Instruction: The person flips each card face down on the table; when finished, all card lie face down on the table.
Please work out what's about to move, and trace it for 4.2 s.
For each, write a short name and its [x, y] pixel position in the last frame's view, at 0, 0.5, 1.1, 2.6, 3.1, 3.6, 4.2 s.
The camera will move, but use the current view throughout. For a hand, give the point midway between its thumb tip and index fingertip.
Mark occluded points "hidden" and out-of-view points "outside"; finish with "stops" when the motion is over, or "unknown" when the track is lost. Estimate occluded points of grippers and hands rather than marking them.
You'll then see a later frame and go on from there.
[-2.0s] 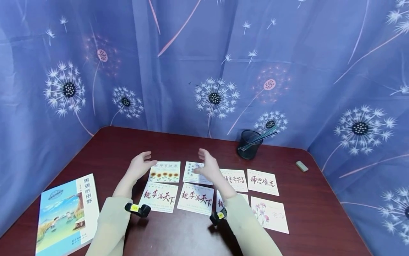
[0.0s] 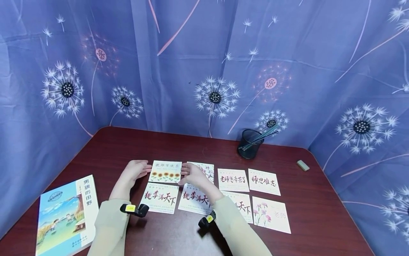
sunflower greeting card: [166, 171] [165, 167] [165, 165] [165, 159] [165, 161] [167, 165] [169, 168]
left hand: [148, 163] [151, 156] [160, 158] [168, 156] [166, 157] [164, 160] [164, 164]
right hand: [181, 173] [180, 172] [177, 169] [166, 153] [172, 155] [180, 161] [186, 165]

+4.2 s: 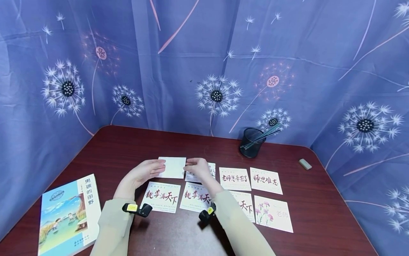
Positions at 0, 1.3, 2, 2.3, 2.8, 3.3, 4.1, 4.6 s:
pink blossom greeting card: [201, 173] [201, 173] [201, 172] [202, 172] [201, 170] [201, 168] [198, 164] [198, 163]
left hand: [166, 163] [188, 162] [189, 164] [188, 163] [188, 161] [193, 164] [194, 159] [197, 159]
right hand: [187, 164] [218, 169] [217, 174] [217, 174] [217, 174] [214, 174] [197, 156] [197, 156]

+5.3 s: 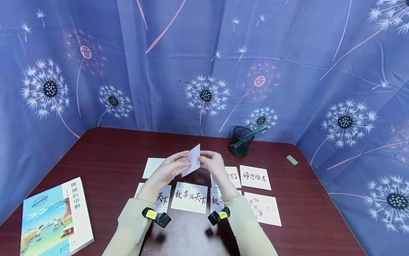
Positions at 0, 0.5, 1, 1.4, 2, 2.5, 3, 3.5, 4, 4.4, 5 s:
pink blossom greeting card: [191, 161] [194, 166] [194, 170] stops
left hand: [190, 158] [191, 163] [190, 167] [189, 167] [202, 167] [212, 166] [213, 168] [212, 169] [211, 166] [210, 164] [214, 167]
right hand: [200, 155] [207, 163] [211, 166] [212, 168] [226, 166] [238, 169] [243, 172] [242, 175] [241, 175] [239, 175] [234, 175]

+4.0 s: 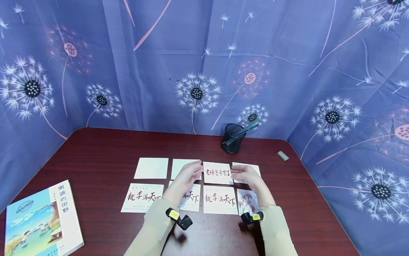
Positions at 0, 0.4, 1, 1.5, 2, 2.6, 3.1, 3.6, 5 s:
calligraphy card reading 老师您辛苦了: [218, 173] [216, 171] [214, 170] [214, 167] [216, 167] [217, 163] [215, 163] [218, 166] [218, 172]
left hand: [203, 165] [203, 162] [206, 165] [208, 162] [212, 162] [214, 159] [214, 160] [210, 163] [211, 169]
right hand: [233, 172] [231, 172] [227, 172] [218, 164] [215, 160] [220, 157] [226, 158] [231, 161] [236, 169]

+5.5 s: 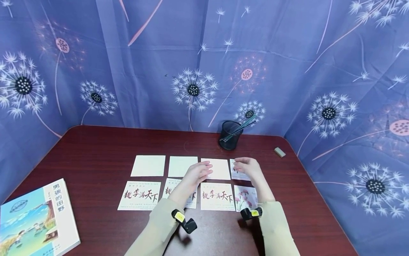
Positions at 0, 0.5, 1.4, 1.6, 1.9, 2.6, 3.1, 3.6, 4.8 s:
calligraphy card reading 师恩难忘: [245, 170] [245, 170] [245, 170] [245, 170] [245, 170] [245, 168] [244, 168] [245, 166] [257, 164]
left hand: [211, 165] [231, 162] [234, 165] [234, 165] [234, 164] [233, 163] [235, 166] [238, 164] [240, 162]
right hand: [237, 162] [251, 164] [260, 170] [260, 170] [259, 170] [258, 170] [257, 168] [244, 160] [261, 156]

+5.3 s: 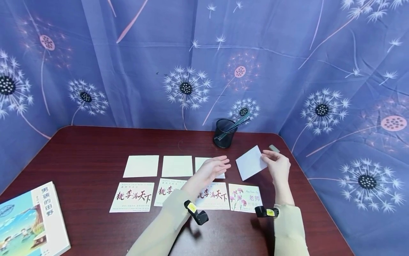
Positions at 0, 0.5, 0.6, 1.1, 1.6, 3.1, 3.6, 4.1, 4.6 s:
calligraphy card reading 师恩难忘: [251, 163] [244, 166] [244, 167] [240, 170] stops
left hand: [227, 160] [220, 160] [219, 159] [202, 162] [166, 162] [116, 175] [116, 173] [116, 169] [119, 172]
right hand: [265, 153] [261, 162] [260, 164] [257, 164] [222, 160] [149, 197] stops

